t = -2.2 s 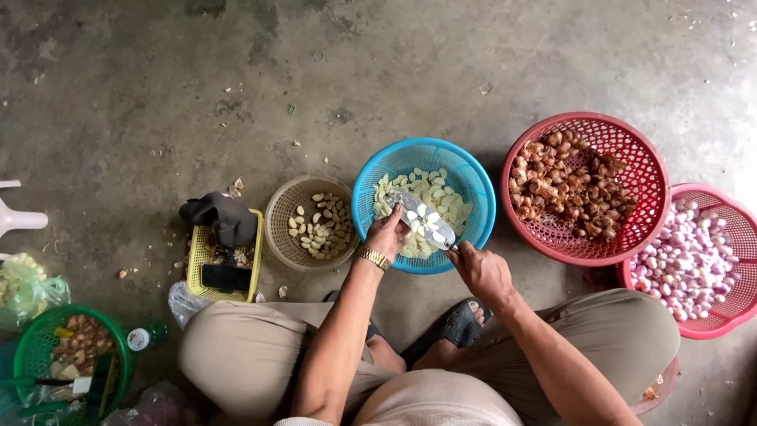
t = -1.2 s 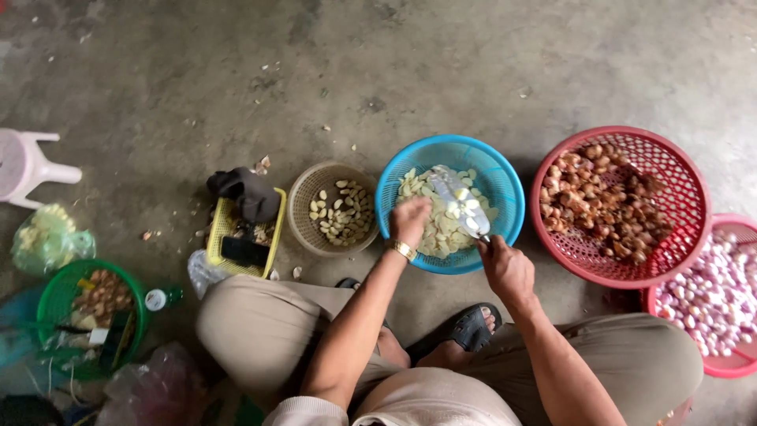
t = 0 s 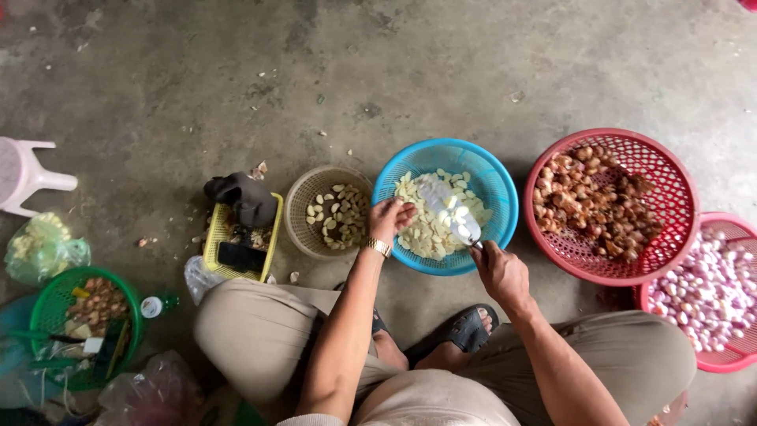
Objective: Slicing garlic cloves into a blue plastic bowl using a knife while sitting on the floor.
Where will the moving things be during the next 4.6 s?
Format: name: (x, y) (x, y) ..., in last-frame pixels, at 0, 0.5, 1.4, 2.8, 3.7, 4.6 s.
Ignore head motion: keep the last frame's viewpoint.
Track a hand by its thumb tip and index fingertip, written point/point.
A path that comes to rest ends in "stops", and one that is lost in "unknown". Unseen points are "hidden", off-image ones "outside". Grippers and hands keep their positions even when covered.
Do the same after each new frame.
wide-bladed knife: (455, 214) (449, 213) (442, 227) (451, 221) (463, 213) (442, 235)
left hand: (401, 201)/(400, 198) (419, 197)/(428, 206) (420, 189)/(425, 196) (333, 213)/(331, 212) (407, 201)/(411, 204) (405, 187)/(422, 199)
right hand: (472, 251)/(485, 258) (467, 250)/(480, 258) (462, 261)/(475, 265) (462, 253)/(470, 267) (479, 255)/(490, 259) (463, 271)/(474, 275)

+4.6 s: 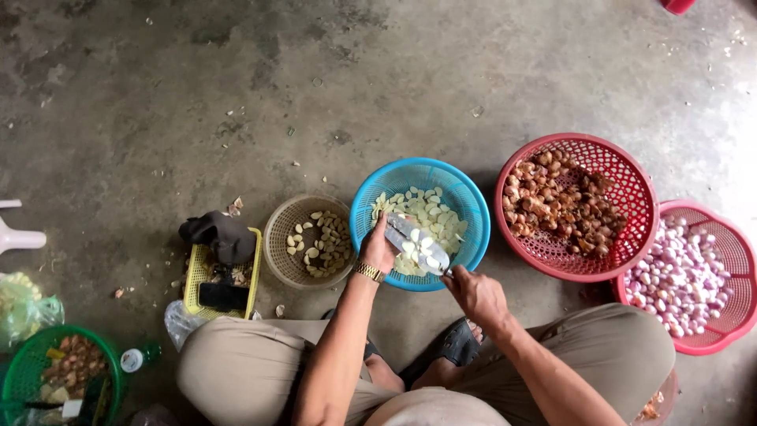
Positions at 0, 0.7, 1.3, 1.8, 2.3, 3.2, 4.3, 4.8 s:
left hand: (381, 204)/(399, 214) (399, 222)/(406, 232) (406, 222)/(409, 227) (344, 221)/(345, 216) (315, 248)/(308, 253) (396, 221)/(405, 233) stops

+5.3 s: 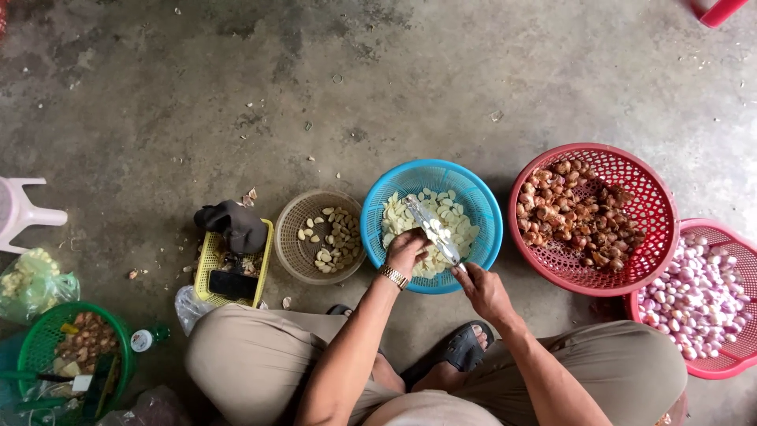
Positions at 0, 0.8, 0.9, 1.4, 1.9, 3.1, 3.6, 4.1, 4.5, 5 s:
left hand: (427, 237)/(425, 232) (316, 238)/(314, 240) (326, 248)/(322, 244) (324, 242)/(322, 238) (388, 210)/(388, 210) (419, 223)/(421, 238) (421, 232)/(424, 241) (414, 227)/(414, 233) (417, 232)/(418, 233) (313, 240)/(311, 238)
right hand: (451, 271)/(463, 284) (455, 271)/(464, 278) (454, 270)/(462, 276) (454, 269)/(462, 274) (454, 266)/(465, 267) (462, 272)/(474, 279) (460, 275)/(474, 283) (459, 286)/(472, 289) (469, 274)/(482, 275) (466, 276)/(480, 281)

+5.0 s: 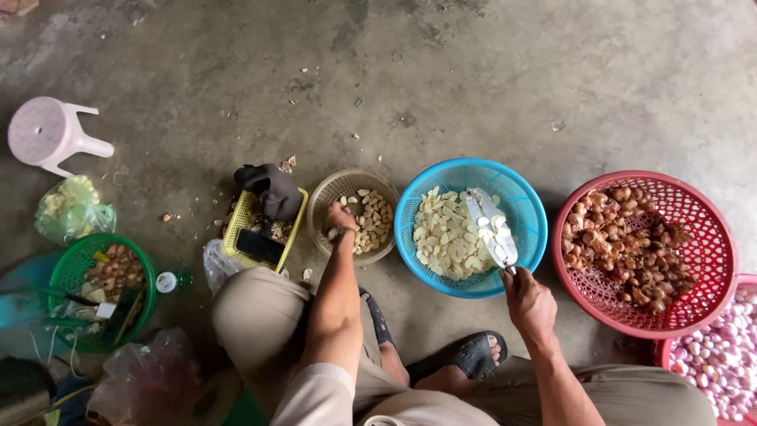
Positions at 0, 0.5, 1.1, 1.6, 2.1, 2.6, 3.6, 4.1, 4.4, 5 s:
wide-bladed knife: (493, 231) (486, 237) (494, 232) (473, 244) (478, 246) (488, 234) (479, 242) (488, 236) (486, 239) (481, 236)
left hand: (347, 211)/(345, 208) (361, 208)/(357, 209) (440, 217)/(441, 215) (449, 229)/(450, 223) (453, 214)/(458, 217) (463, 223)/(470, 227) (458, 218)/(460, 228) (369, 202)/(375, 200) (376, 211)/(363, 200) (363, 210)/(362, 212)
right hand: (503, 274)/(514, 281) (498, 279)/(508, 284) (506, 275)/(514, 280) (489, 283)/(499, 284) (491, 284)/(501, 290) (498, 275)/(509, 283) (496, 283)/(506, 282) (502, 279)/(511, 283) (499, 278)/(508, 283) (496, 276)/(505, 282)

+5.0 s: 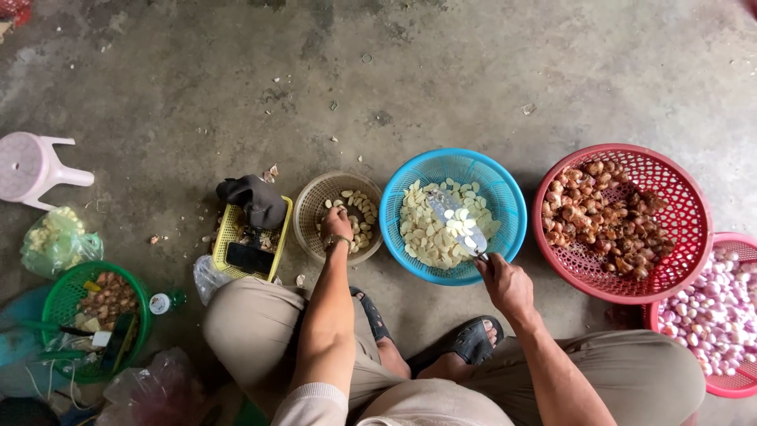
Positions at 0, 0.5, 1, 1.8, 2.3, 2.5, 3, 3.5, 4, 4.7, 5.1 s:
peeled garlic clove: hidden hidden hidden hidden hidden hidden hidden hidden hidden (383, 198) (417, 216)
left hand: (344, 211)/(344, 213) (412, 204)/(406, 196) (413, 196)/(423, 206) (437, 207)/(432, 210) (435, 205)/(432, 210) (434, 203)/(434, 215) (358, 221)/(358, 217) (365, 231)/(365, 230) (362, 227)/(365, 217) (376, 195)/(377, 187) (420, 213)/(420, 209)
right hand: (478, 263)/(488, 267) (480, 261)/(490, 263) (477, 269)/(484, 265) (474, 267)/(484, 270) (476, 268)/(486, 267) (477, 265)/(486, 263) (481, 262)/(492, 261) (475, 264)/(486, 264) (475, 266)/(484, 266) (472, 265)/(482, 266) (465, 265)/(472, 267)

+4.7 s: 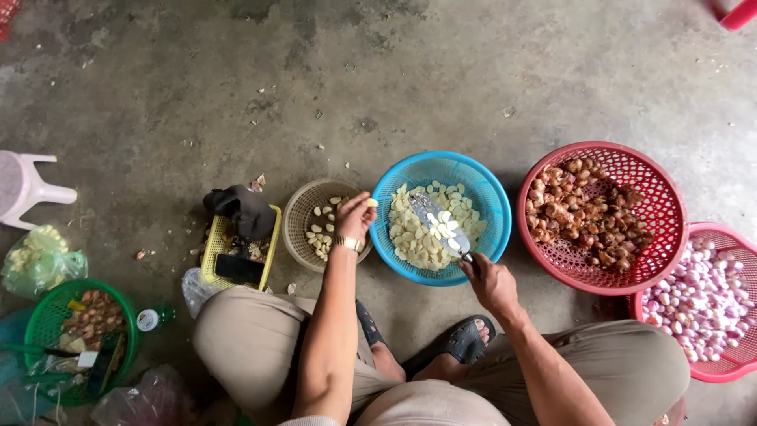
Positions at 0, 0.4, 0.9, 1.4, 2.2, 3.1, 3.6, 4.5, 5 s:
wide-bladed knife: (444, 227) (437, 228) (456, 217) (443, 237) (448, 222) (447, 225) (446, 230) (454, 218) (444, 220)
peeled garlic clove: (371, 204) (406, 219) (410, 215) (420, 219) (438, 226) (437, 228) (429, 230) hidden hidden
left hand: (364, 201)/(366, 193) (408, 217)/(408, 213) (402, 205)/(411, 208) (414, 201)/(425, 210) (432, 218)/(431, 230) (437, 221)/(434, 230) (425, 213)/(429, 224) (355, 237)/(353, 225) (393, 212)/(394, 217)

